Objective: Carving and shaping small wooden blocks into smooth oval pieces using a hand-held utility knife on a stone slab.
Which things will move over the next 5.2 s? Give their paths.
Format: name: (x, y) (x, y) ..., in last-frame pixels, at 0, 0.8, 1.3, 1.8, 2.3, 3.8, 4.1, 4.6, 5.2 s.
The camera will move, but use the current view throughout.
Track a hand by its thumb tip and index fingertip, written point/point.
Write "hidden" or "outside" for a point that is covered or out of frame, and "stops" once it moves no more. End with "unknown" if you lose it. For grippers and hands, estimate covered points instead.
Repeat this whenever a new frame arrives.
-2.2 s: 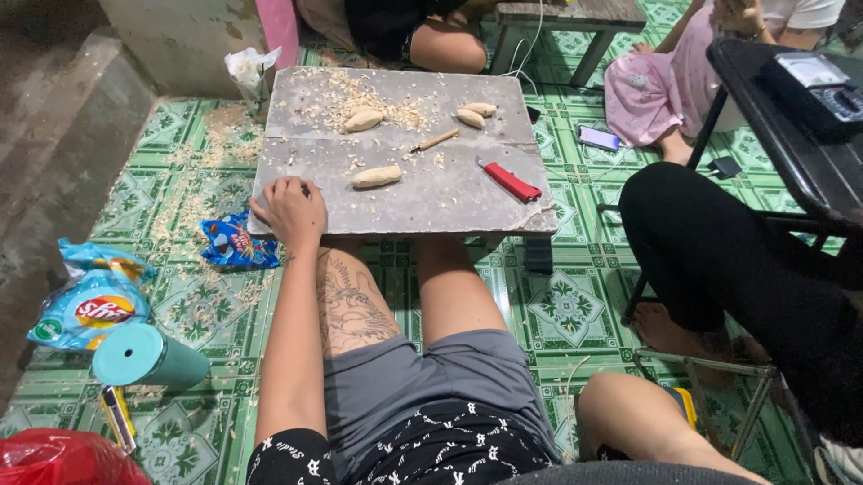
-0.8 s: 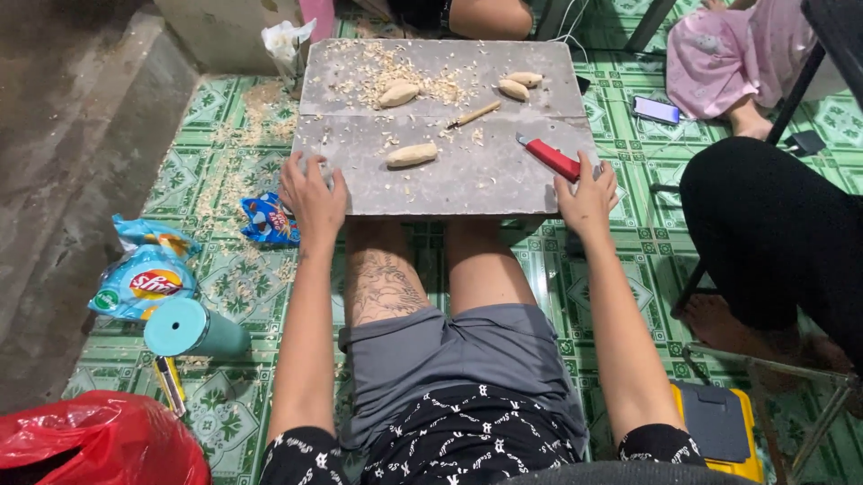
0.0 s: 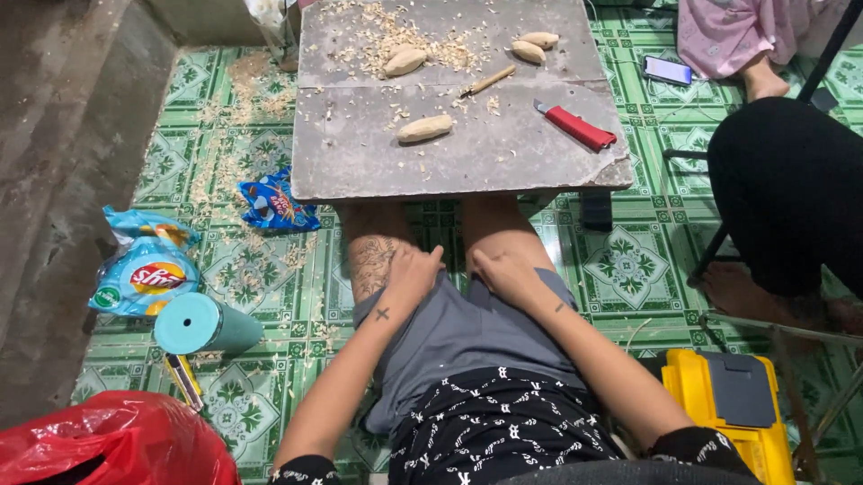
low table with grey slab top: (456, 89) (456, 89) (456, 114) (457, 106) (458, 97) (467, 181) stops
red utility knife: (578, 127) (578, 127) (578, 127) (578, 127) (578, 127) (567, 141) (525, 109) (504, 95) (496, 100)
partly carved wooden block: (425, 128) (425, 128) (425, 128) (425, 128) (425, 128) (425, 128) (447, 168) (455, 106) (456, 107)
left hand: (436, 262)/(436, 253) (405, 251)/(403, 249) (321, 168)/(292, 164) (320, 172)/(293, 171) (325, 174)/(297, 177) (412, 197)/(400, 171) (445, 221)/(443, 196) (457, 153)/(455, 144) (464, 151)/(459, 139)
right hand: (479, 268)/(480, 262) (501, 249)/(510, 251) (614, 154)/(632, 147) (605, 167)/(626, 160) (600, 181)/(617, 167) (575, 202)/(587, 192) (540, 180)/(542, 159) (510, 157)/(503, 124) (487, 154)/(485, 133)

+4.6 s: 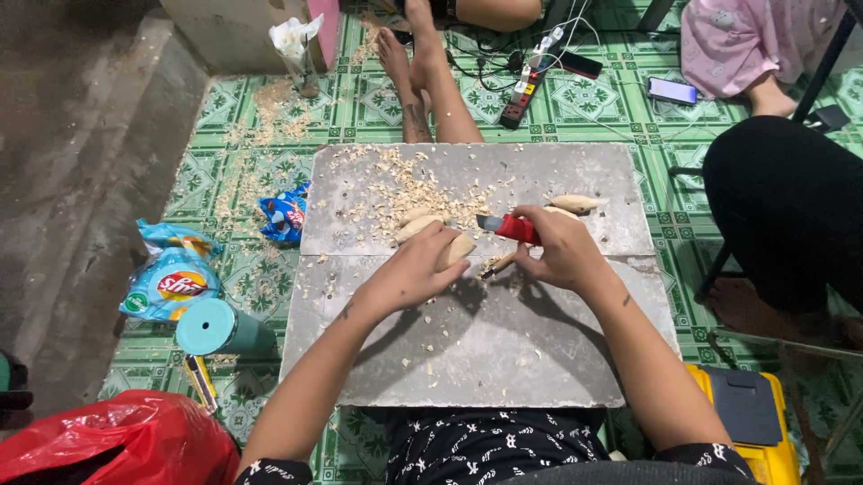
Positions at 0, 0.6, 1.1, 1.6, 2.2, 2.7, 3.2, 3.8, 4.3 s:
red utility knife: (514, 228) (504, 227) (498, 235) (494, 231) (497, 219) (492, 233) (493, 231) (487, 226) (507, 208)
partly carved wooden block: (454, 252) (457, 224) (463, 227) (458, 222) (445, 216) (454, 219) (457, 221) (450, 217) (442, 217)
left hand: (460, 266)/(458, 241) (469, 240)/(464, 220) (486, 256)/(471, 240) (486, 251)/(466, 239) (481, 230)/(453, 233) (486, 249)/(467, 228) (483, 250)/(463, 241) (481, 242)/(455, 238) (478, 229)/(453, 236)
right hand: (521, 248)/(514, 213) (496, 244)/(494, 217) (493, 253)/(485, 226) (491, 248)/(486, 220) (490, 236)/(493, 209) (488, 249)/(484, 223) (488, 249)/(481, 218) (483, 244)/(482, 216) (499, 224)/(501, 194)

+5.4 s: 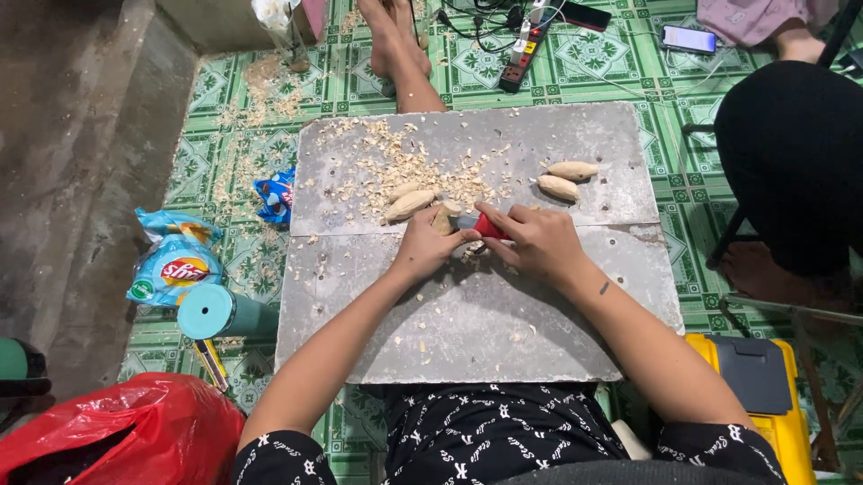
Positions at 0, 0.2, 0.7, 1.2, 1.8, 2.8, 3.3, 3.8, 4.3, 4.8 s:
left hand: (482, 235)/(454, 237) (482, 228)/(452, 233) (467, 220)/(458, 213) (464, 231)/(463, 210) (479, 253)/(468, 235) (479, 244)/(463, 215) (475, 255)/(464, 224) (480, 252)/(454, 235) (478, 242)/(452, 226) (477, 233)/(449, 215)
right hand: (485, 237)/(478, 205) (484, 232)/(480, 200) (492, 229)/(488, 197) (487, 240)/(482, 209) (487, 254)/(477, 226) (485, 251)/(479, 223) (485, 254)/(478, 226) (487, 248)/(481, 219) (485, 243)/(483, 213) (493, 234)/(494, 205)

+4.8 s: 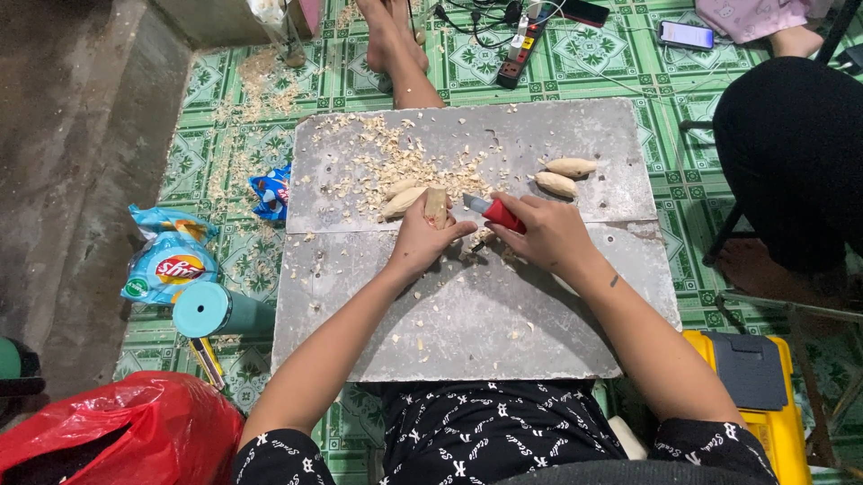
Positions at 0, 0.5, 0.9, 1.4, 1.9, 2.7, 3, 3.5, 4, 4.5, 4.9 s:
red utility knife: (499, 213) (491, 230) (492, 228) (490, 222) (506, 200) (512, 260) (519, 296) (546, 312) (556, 313) (541, 285) (532, 274)
partly carved wooden block: (436, 207) (454, 215) (451, 212) (445, 210) (440, 204) (421, 230) (413, 261) (424, 292) (427, 283) (430, 285) (436, 273)
left hand: (479, 227)/(450, 209) (480, 240)/(467, 215) (484, 237)/(463, 223) (486, 229)/(462, 216) (469, 216)/(452, 212) (465, 233)/(436, 228) (452, 261)/(431, 260) (462, 290)/(442, 288) (462, 286)/(445, 280) (466, 290)/(450, 282) (469, 281)/(454, 268)
right hand: (495, 229)/(496, 199) (489, 245)/(485, 216) (489, 242)/(486, 211) (487, 237)/(488, 206) (498, 212)/(501, 181) (508, 279)/(499, 257) (528, 321)/(499, 277) (567, 352)/(535, 268) (561, 348)/(561, 247) (556, 318)/(561, 246) (549, 296)/(545, 239)

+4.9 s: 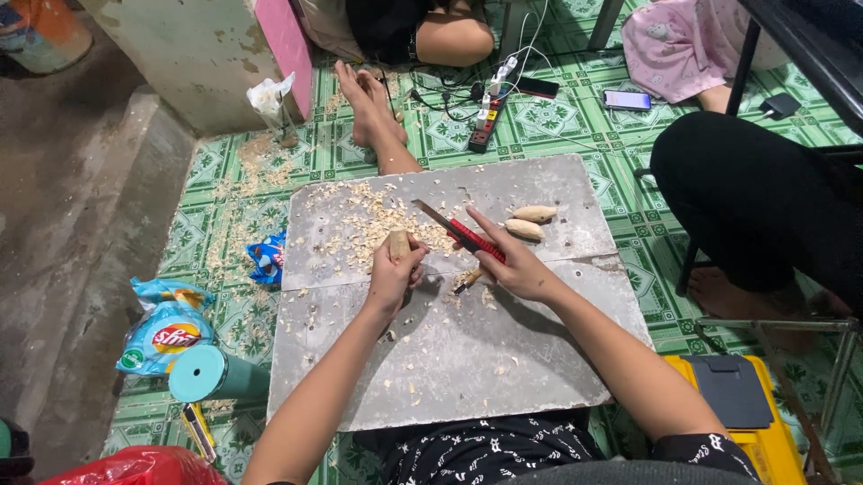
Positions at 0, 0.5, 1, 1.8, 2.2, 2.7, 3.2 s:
red utility knife: (469, 237) (472, 233) (470, 240) (455, 253) (454, 250) (452, 247) (451, 242)
partly carved wooden block: (399, 245) (404, 246) (410, 247) (430, 242) (424, 238) (420, 235) (418, 231)
left hand: (424, 250)/(413, 241) (424, 248)/(419, 246) (432, 253)/(428, 250) (450, 268)/(439, 252) (454, 264)/(434, 256) (452, 258)/(426, 254) (450, 253)/(423, 251)
right hand: (485, 254)/(474, 208) (483, 250)/(464, 209) (468, 252)/(459, 231) (457, 264)/(448, 242) (457, 262)/(448, 237) (456, 259)/(447, 230) (451, 252)/(449, 226)

